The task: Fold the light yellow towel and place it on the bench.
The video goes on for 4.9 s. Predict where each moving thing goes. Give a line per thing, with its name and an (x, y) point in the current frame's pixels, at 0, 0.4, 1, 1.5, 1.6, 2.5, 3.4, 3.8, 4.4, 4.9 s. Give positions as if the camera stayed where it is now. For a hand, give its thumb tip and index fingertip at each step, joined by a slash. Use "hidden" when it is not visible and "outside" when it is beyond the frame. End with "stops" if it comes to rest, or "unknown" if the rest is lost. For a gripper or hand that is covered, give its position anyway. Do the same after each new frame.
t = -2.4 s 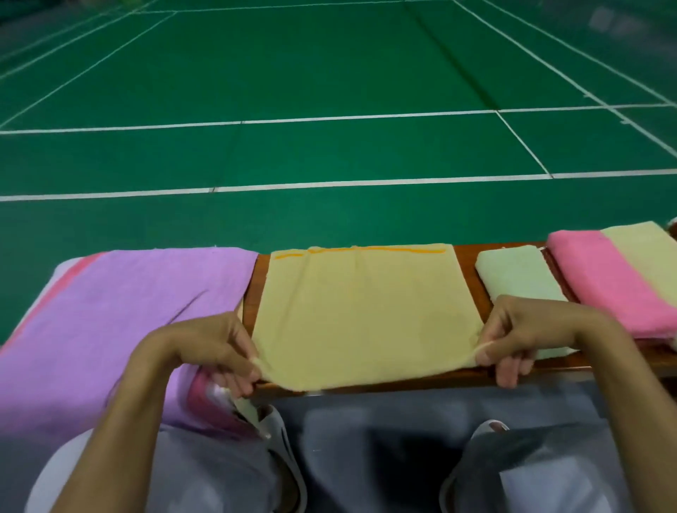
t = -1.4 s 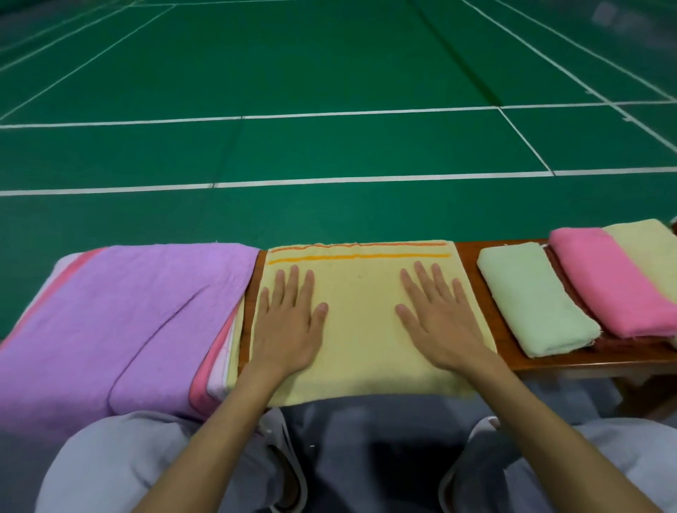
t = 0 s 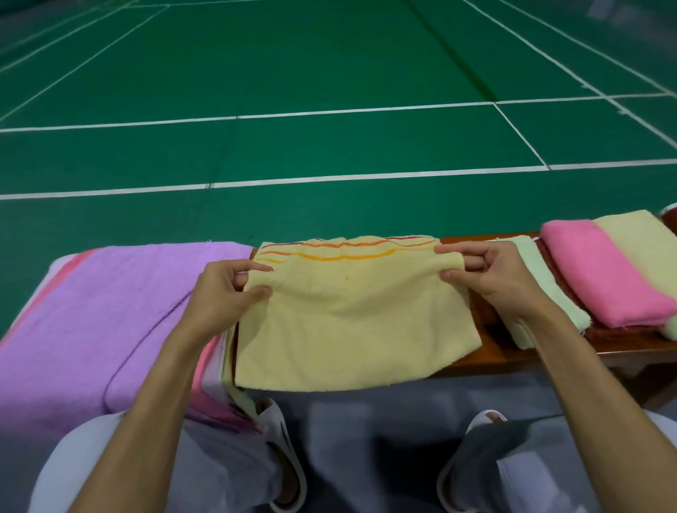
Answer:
light yellow striped towel: (358, 310) (358, 287) (359, 292) (363, 294) (364, 294) (366, 293) (338, 301) (310, 312) (312, 304) (350, 300)
left hand: (269, 290)/(273, 274) (259, 262)/(255, 256) (263, 333)/(272, 327) (361, 291)/(357, 258) (359, 298)/(349, 264) (360, 304)/(346, 263) (317, 284)/(316, 263) (283, 295)/(277, 282) (320, 297)/(314, 263) (336, 295)/(319, 260)
right hand: (442, 274)/(437, 250) (459, 253)/(462, 243) (462, 325)/(466, 316) (359, 293)/(356, 260) (369, 294)/(369, 261) (432, 260)/(445, 256) (383, 278)/(386, 233) (369, 286)/(372, 254) (325, 309)/(323, 269) (405, 290)/(407, 256)

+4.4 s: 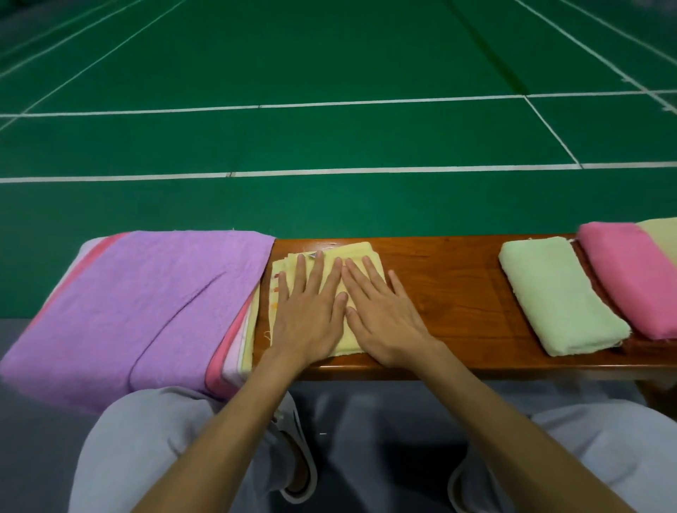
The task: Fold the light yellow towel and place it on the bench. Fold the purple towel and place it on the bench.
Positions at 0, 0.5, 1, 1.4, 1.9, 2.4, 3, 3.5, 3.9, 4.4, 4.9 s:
light yellow striped towel: (333, 297) (372, 295) (368, 303) (374, 307) (372, 288) (381, 289) (387, 299) (452, 282) (571, 269) (567, 286) (568, 276)
left hand: (342, 291)/(337, 256) (359, 289)/(342, 253) (355, 378)/(354, 302) (344, 314)/(350, 309) (332, 254)/(321, 266) (372, 284)/(370, 257) (364, 291)/(331, 299) (418, 255)/(404, 252) (562, 224)/(536, 218) (588, 281)/(581, 254) (520, 277)/(522, 228)
right hand: (346, 303)/(346, 262) (429, 288)/(433, 253) (397, 376)/(390, 298) (414, 324)/(410, 324) (404, 257)/(411, 264) (390, 277)/(392, 253) (416, 275)/(442, 281) (488, 279)/(498, 265) (600, 282)/(624, 287) (591, 276)/(587, 238) (525, 249)/(522, 206)

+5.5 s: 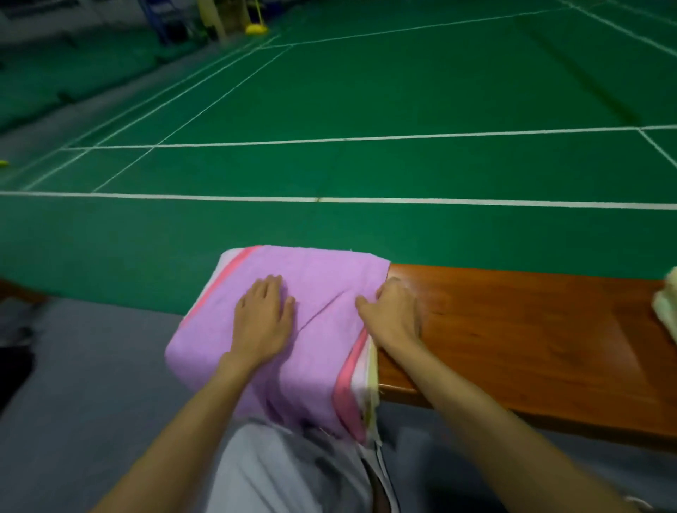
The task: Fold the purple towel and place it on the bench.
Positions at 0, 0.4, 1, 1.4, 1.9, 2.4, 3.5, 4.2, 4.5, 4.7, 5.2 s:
purple towel: (296, 323) (285, 324) (334, 330) (472, 350) (521, 344) (518, 345) (518, 352) (538, 350) (538, 351) (533, 352) (549, 348)
left hand: (291, 298)/(277, 287) (219, 287)/(217, 292) (316, 283)/(305, 289) (420, 304)/(416, 290) (427, 295)/(418, 292) (483, 343)/(467, 297) (417, 321)/(387, 314) (423, 293)/(432, 284) (415, 303)/(412, 283) (413, 300)/(416, 288) (417, 315)/(417, 292)
right hand: (361, 297)/(377, 300) (375, 284)/(378, 295) (383, 308)/(375, 296) (569, 303)/(560, 287) (603, 304)/(629, 286) (506, 349)/(502, 305) (605, 319)/(631, 314) (639, 309)/(624, 291) (651, 330)/(635, 289) (644, 335)/(613, 312) (656, 331)/(641, 288)

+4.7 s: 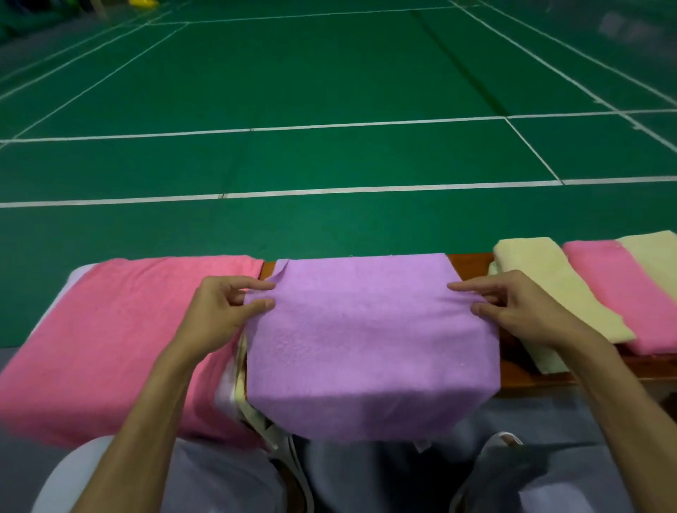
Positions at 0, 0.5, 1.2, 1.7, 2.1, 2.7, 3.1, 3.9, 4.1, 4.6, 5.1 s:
purple towel: (372, 338) (375, 336) (364, 299) (359, 264) (364, 329) (367, 328) (364, 329) (366, 329) (368, 329) (365, 320) (365, 297)
left hand: (273, 301)/(276, 288) (272, 318)/(272, 294) (251, 212)/(249, 210) (247, 296)/(241, 295) (262, 399)/(261, 390) (357, 308)/(348, 270) (334, 309)/(323, 276) (278, 310)/(261, 307) (274, 311)/(268, 318) (272, 306)/(278, 278) (256, 270)/(258, 262)
right hand: (473, 304)/(449, 287) (472, 302)/(464, 264) (464, 204)/(460, 194) (493, 278)/(483, 264) (474, 380)/(474, 385) (384, 296)/(385, 269) (379, 311)/(384, 274) (446, 293)/(467, 289) (444, 296)/(463, 304) (457, 304)/(448, 270) (478, 263)/(466, 255)

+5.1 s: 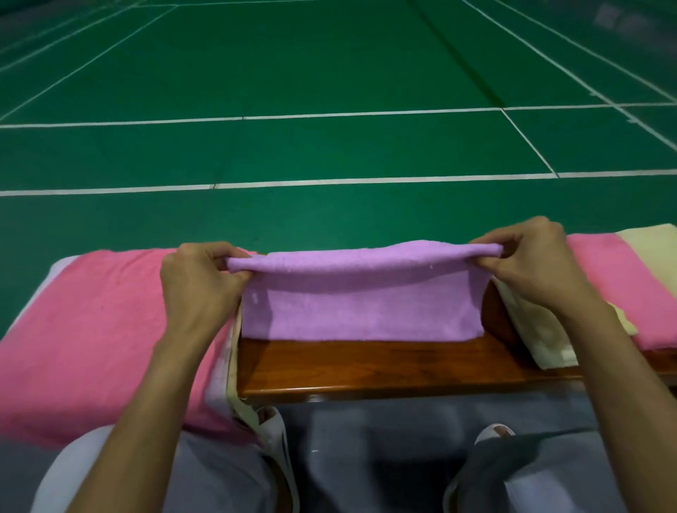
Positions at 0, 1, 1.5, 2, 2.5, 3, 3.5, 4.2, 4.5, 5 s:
purple towel: (363, 291) (366, 309) (362, 308) (365, 308) (380, 309) (401, 311) (368, 314) stops
left hand: (249, 263)/(251, 254) (267, 302)/(280, 286) (346, 305)/(330, 270) (331, 301)/(303, 263) (386, 321)/(364, 276) (374, 238)/(400, 245) (346, 323)/(355, 279) (370, 309)/(365, 274) (361, 309)/(340, 270) (356, 313)/(344, 272)
right hand: (479, 256)/(467, 248) (455, 317)/(451, 299) (375, 308)/(378, 273) (423, 290)/(451, 259) (454, 267)/(465, 271) (397, 261)/(405, 228) (385, 285)/(391, 256) (377, 302)/(369, 266) (375, 303)/(379, 264) (403, 292)/(411, 256)

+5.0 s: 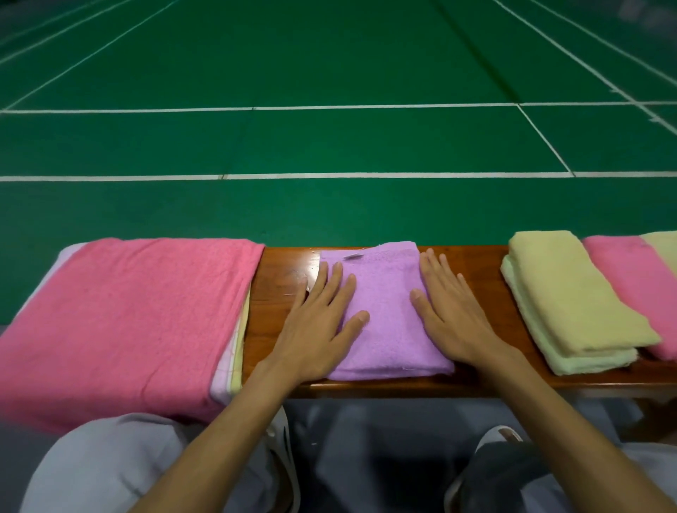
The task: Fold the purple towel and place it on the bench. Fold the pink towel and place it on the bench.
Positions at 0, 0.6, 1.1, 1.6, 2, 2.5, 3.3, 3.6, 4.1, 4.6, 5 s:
purple towel: (382, 311) (383, 321) (388, 304) (391, 299) (382, 303) (383, 305) (390, 301) (413, 280) (660, 230) outside outside
left hand: (366, 311)/(354, 268) (350, 372)/(365, 352) (354, 279)/(346, 285) (362, 252)/(341, 231) (383, 295)/(377, 261) (352, 294)/(339, 267) (368, 291)/(347, 284) (388, 273)/(377, 271) (606, 196)/(608, 197) outside outside
right hand: (414, 290)/(423, 253) (418, 389)/(397, 336) (422, 271)/(438, 295) (433, 248)/(441, 239) (382, 302)/(380, 265) (420, 291)/(424, 262) (422, 286)/(429, 299) (457, 282)/(471, 261) outside outside outside

